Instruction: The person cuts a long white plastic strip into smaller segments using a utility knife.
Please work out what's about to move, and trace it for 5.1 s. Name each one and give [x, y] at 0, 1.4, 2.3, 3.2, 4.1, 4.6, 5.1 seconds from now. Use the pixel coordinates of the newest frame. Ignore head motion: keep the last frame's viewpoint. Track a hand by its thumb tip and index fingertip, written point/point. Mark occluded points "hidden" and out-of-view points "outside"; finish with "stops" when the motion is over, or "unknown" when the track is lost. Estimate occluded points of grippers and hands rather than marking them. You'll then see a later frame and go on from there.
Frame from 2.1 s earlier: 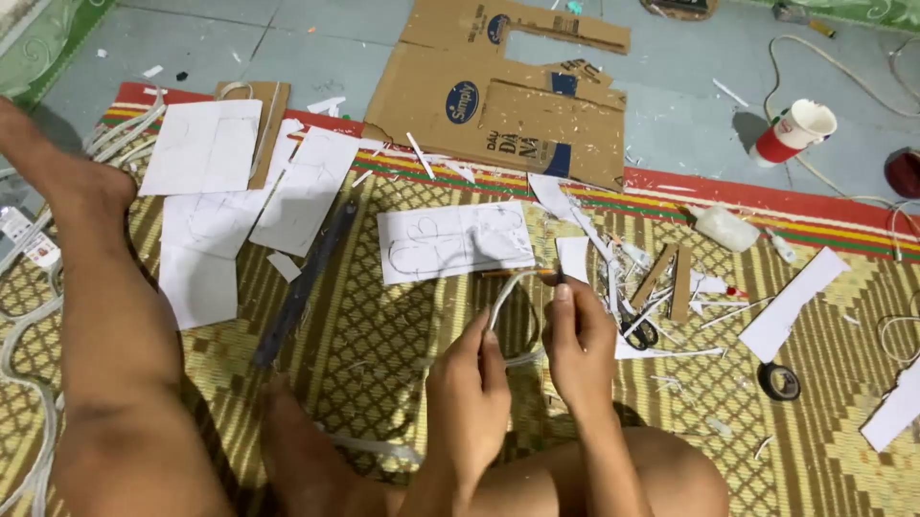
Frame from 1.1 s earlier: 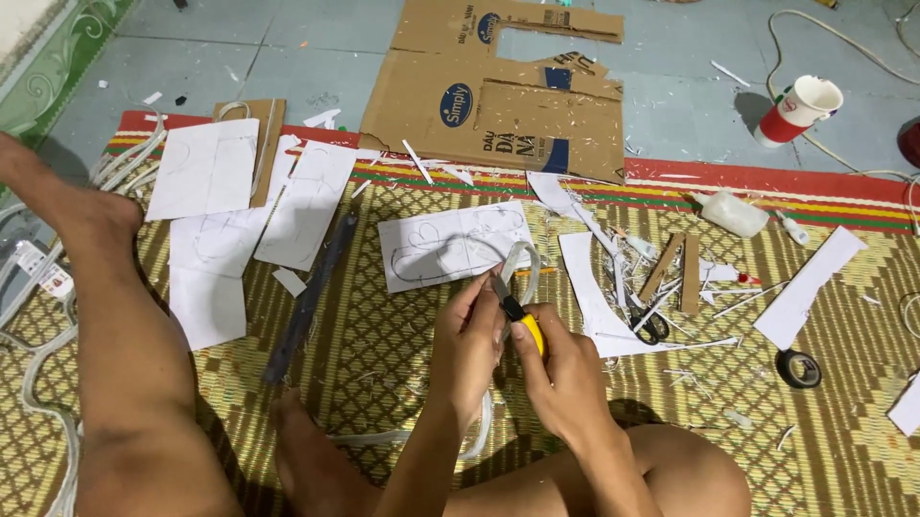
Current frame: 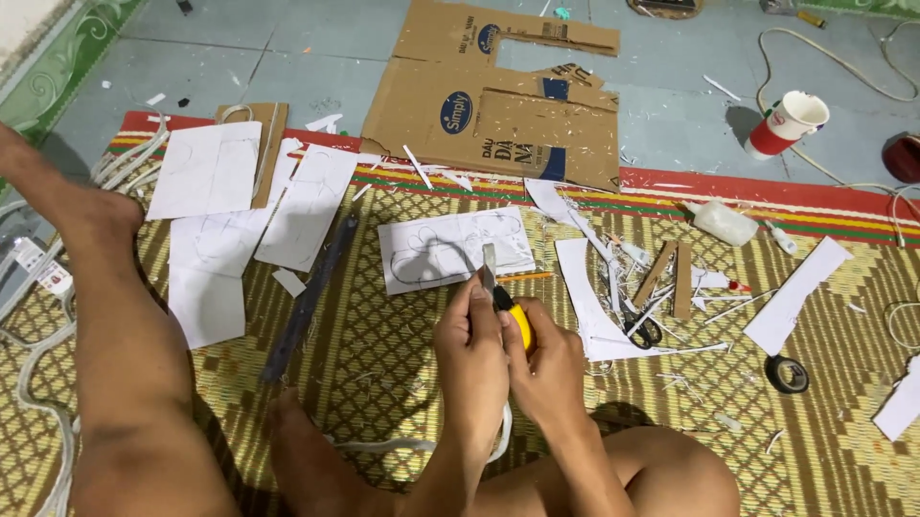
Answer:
yellow and black utility knife: [515, 317] [508, 337] [514, 344] [561, 332] [604, 297] [564, 315] [584, 306]
long white plastic strip: [486, 287] [470, 309] [486, 304] [495, 320] [519, 329] [520, 329] [533, 323]
left hand: [484, 297]/[505, 285] [460, 308]/[485, 294] [473, 292]/[496, 272] [483, 318]/[501, 298] [512, 362]/[519, 333] [516, 356]/[522, 329] [533, 353]/[546, 347]
right hand: [506, 320]/[508, 309] [497, 336]/[498, 355] [500, 334]/[509, 364] [550, 320]/[542, 358] [598, 278]/[580, 326] [539, 308]/[522, 295] [548, 314]/[538, 290]

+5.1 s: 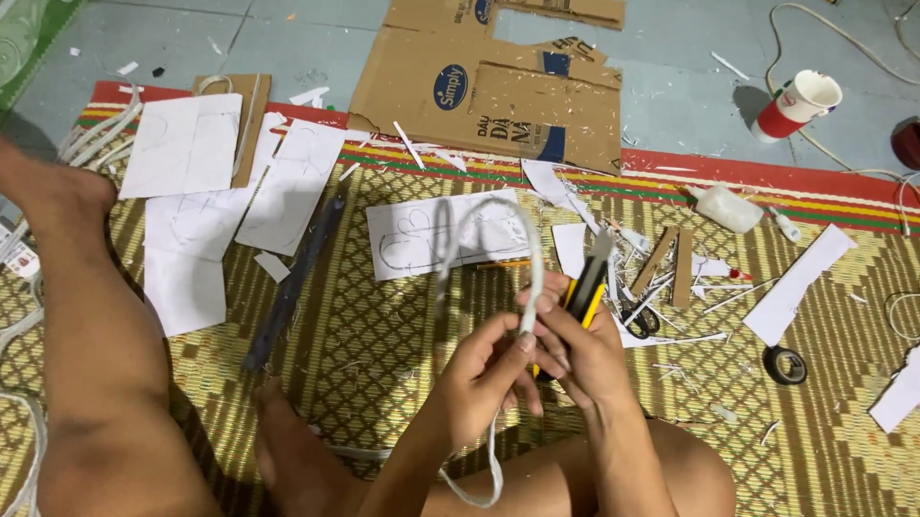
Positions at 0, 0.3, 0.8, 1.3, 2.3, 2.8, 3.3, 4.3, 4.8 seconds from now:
yellow and black utility knife: [582, 299] [574, 291] [515, 321] [503, 329] [510, 337] [539, 302] [570, 289] [515, 322] [518, 326]
long white plastic strip: [529, 316] [530, 312] [483, 295] [465, 293] [469, 307] [475, 326] [515, 327] [478, 296] [491, 293]
left hand: [529, 348]/[542, 342] [513, 324]/[524, 341] [482, 307]/[496, 314] [463, 306]/[473, 316] [463, 316]/[472, 323] [466, 339]/[469, 364] [502, 330]/[503, 332] [470, 278]/[496, 262] [481, 289]/[499, 276]
right hand: [544, 306]/[534, 281] [546, 297]/[531, 271] [505, 318]/[504, 345] [489, 323]/[497, 345] [495, 335]/[504, 355] [549, 287]/[527, 328] [538, 279]/[537, 287] [503, 317]/[509, 348] [505, 318]/[506, 341]

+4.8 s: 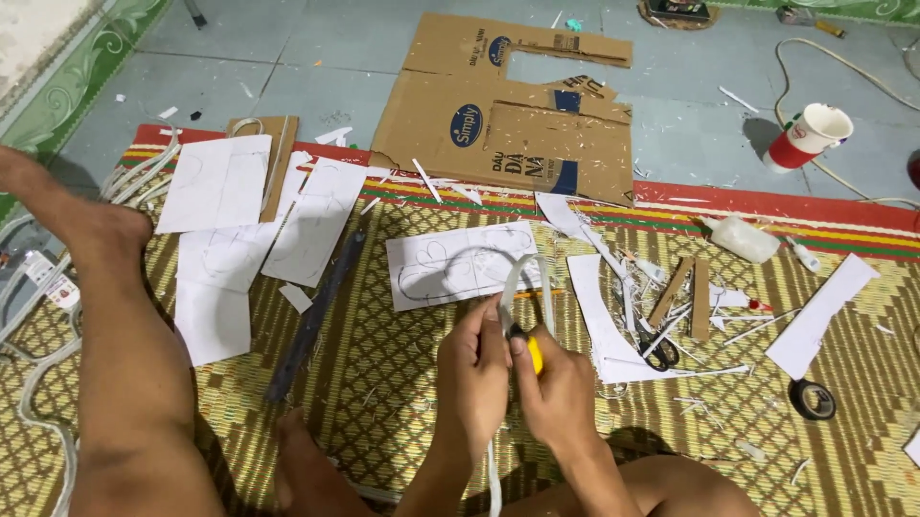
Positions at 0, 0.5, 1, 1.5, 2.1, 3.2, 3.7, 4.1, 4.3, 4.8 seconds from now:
yellow and black utility knife: [532, 352] [576, 324] [551, 316] [528, 346] [530, 350] [546, 328] [560, 333] [566, 324] [562, 320] [572, 326]
long white plastic strip: [505, 319] [526, 340] [504, 334] [483, 342] [481, 340] [509, 337] [530, 337] [540, 336] [540, 335] [558, 348]
left hand: [495, 315]/[513, 302] [511, 356]/[531, 333] [496, 321]/[514, 313] [483, 309]/[497, 294] [481, 309]/[495, 295] [499, 325]/[517, 304] [521, 336]/[536, 307] [534, 351]/[549, 320] [533, 356]/[544, 322] [558, 369]/[567, 342]
right hand: [519, 344]/[521, 367] [555, 312]/[529, 301] [555, 310]/[533, 299] [518, 349]/[519, 334] [518, 350]/[520, 337] [538, 327]/[545, 316] [550, 333]/[551, 317] [557, 327]/[549, 321] [552, 334]/[547, 323] [568, 339]/[549, 330]

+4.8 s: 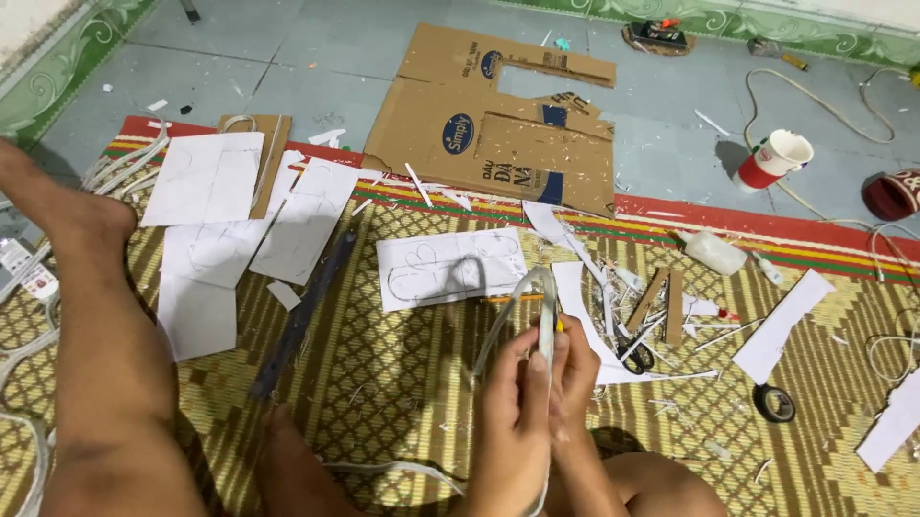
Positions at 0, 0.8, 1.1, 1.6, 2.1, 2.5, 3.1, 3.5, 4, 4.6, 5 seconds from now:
yellow and black utility knife: [558, 326] [531, 334] [524, 340] [595, 300] [538, 334] [523, 355] [516, 346] [525, 345] [537, 357] [526, 354] [579, 314]
long white plastic strip: [546, 345] [536, 377] [518, 385] [430, 348] [493, 353] [489, 348] [495, 329] [504, 333] [516, 339] [513, 354] [502, 356]
left hand: [546, 364]/[554, 339] [514, 316]/[528, 341] [500, 322]/[521, 346] [413, 305]/[439, 351] [482, 334]/[503, 358] [476, 318]/[499, 346] [489, 324]/[504, 355] [501, 332]/[511, 362] [509, 327]/[517, 359] [500, 339]/[528, 367] [494, 341]/[499, 383]
right hand: [554, 337]/[535, 330] [527, 342]/[510, 340] [523, 345]/[505, 339] [600, 295]/[575, 314] [556, 319]/[510, 304] [508, 350]/[506, 363] [507, 337]/[504, 351] [516, 339]/[509, 347] [525, 350]/[522, 366] [522, 362]/[511, 351] [590, 315]/[555, 329]

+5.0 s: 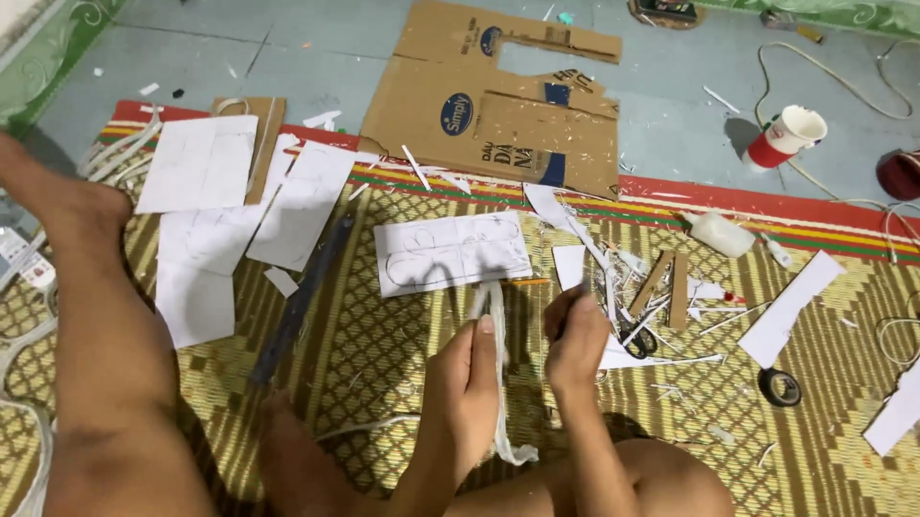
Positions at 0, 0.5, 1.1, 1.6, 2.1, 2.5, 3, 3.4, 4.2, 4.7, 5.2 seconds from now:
yellow and black utility knife: [578, 302] [525, 345] [592, 292] [530, 350] [537, 347] [533, 341] [534, 338] [530, 341] [532, 350] [545, 348] [609, 306]
long white plastic strip: [499, 345] [511, 331] [521, 353] [515, 329] [522, 345] [528, 357] [533, 352] [519, 330] [519, 343] [534, 338] [528, 351]
left hand: [491, 329]/[496, 371] [497, 316]/[509, 333] [512, 347]/[516, 395] [506, 318]/[517, 338] [514, 337]/[526, 367] [522, 345]/[532, 366] [528, 347]/[531, 363] [512, 323]/[522, 342] [509, 321]/[527, 347] [525, 332]/[539, 352] [511, 354]/[519, 410]
right hand: [589, 302]/[553, 316] [516, 339]/[514, 360] [607, 292]/[570, 308] [526, 355]/[517, 364] [540, 365]/[521, 348] [535, 353]/[517, 350] [521, 334]/[519, 357] [531, 347]/[516, 353] [530, 358]/[518, 359] [547, 359]/[530, 362] [629, 307]/[589, 321]

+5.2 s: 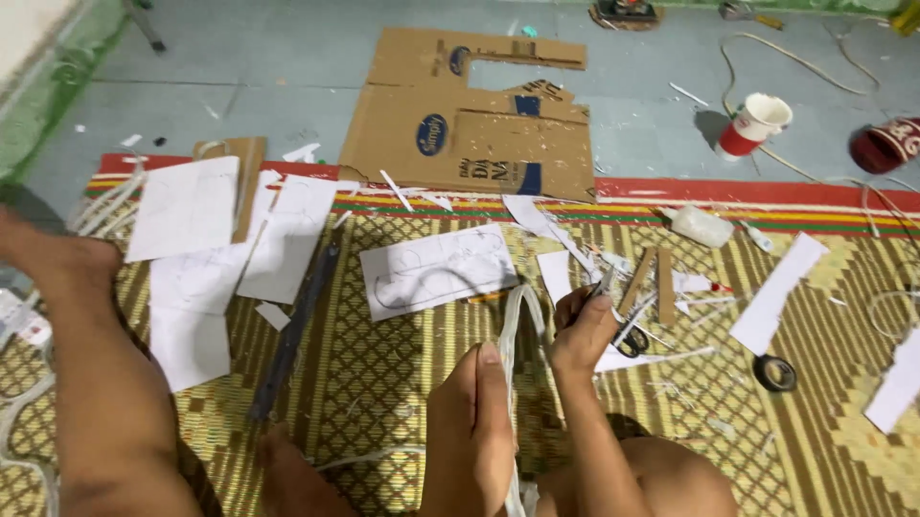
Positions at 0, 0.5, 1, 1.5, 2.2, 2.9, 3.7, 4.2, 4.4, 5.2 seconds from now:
yellow and black utility knife: [591, 300] [522, 347] [522, 344] [522, 342] [528, 359] [531, 363] [535, 355] [523, 355] [573, 312] [519, 346]
long white plastic strip: [507, 352] [495, 325] [504, 329] [510, 321] [517, 356] [504, 371] [529, 371] [515, 375] [506, 366] [507, 364]
left hand: [491, 356]/[504, 411] [489, 329]/[501, 352] [495, 332]/[511, 355] [504, 334]/[510, 352] [502, 337]/[524, 379] [500, 317]/[507, 359] [516, 335]/[534, 354] [502, 337]/[524, 356] [494, 349]/[511, 391] [498, 318]/[505, 340]
right hand: [610, 299]/[574, 317] [521, 356]/[508, 365] [521, 352]/[507, 363] [524, 351]/[510, 366] [549, 357]/[513, 364] [525, 373]/[526, 377] [545, 378]/[516, 361] [534, 377]/[502, 355] [575, 316]/[539, 330] [523, 355]/[508, 371]

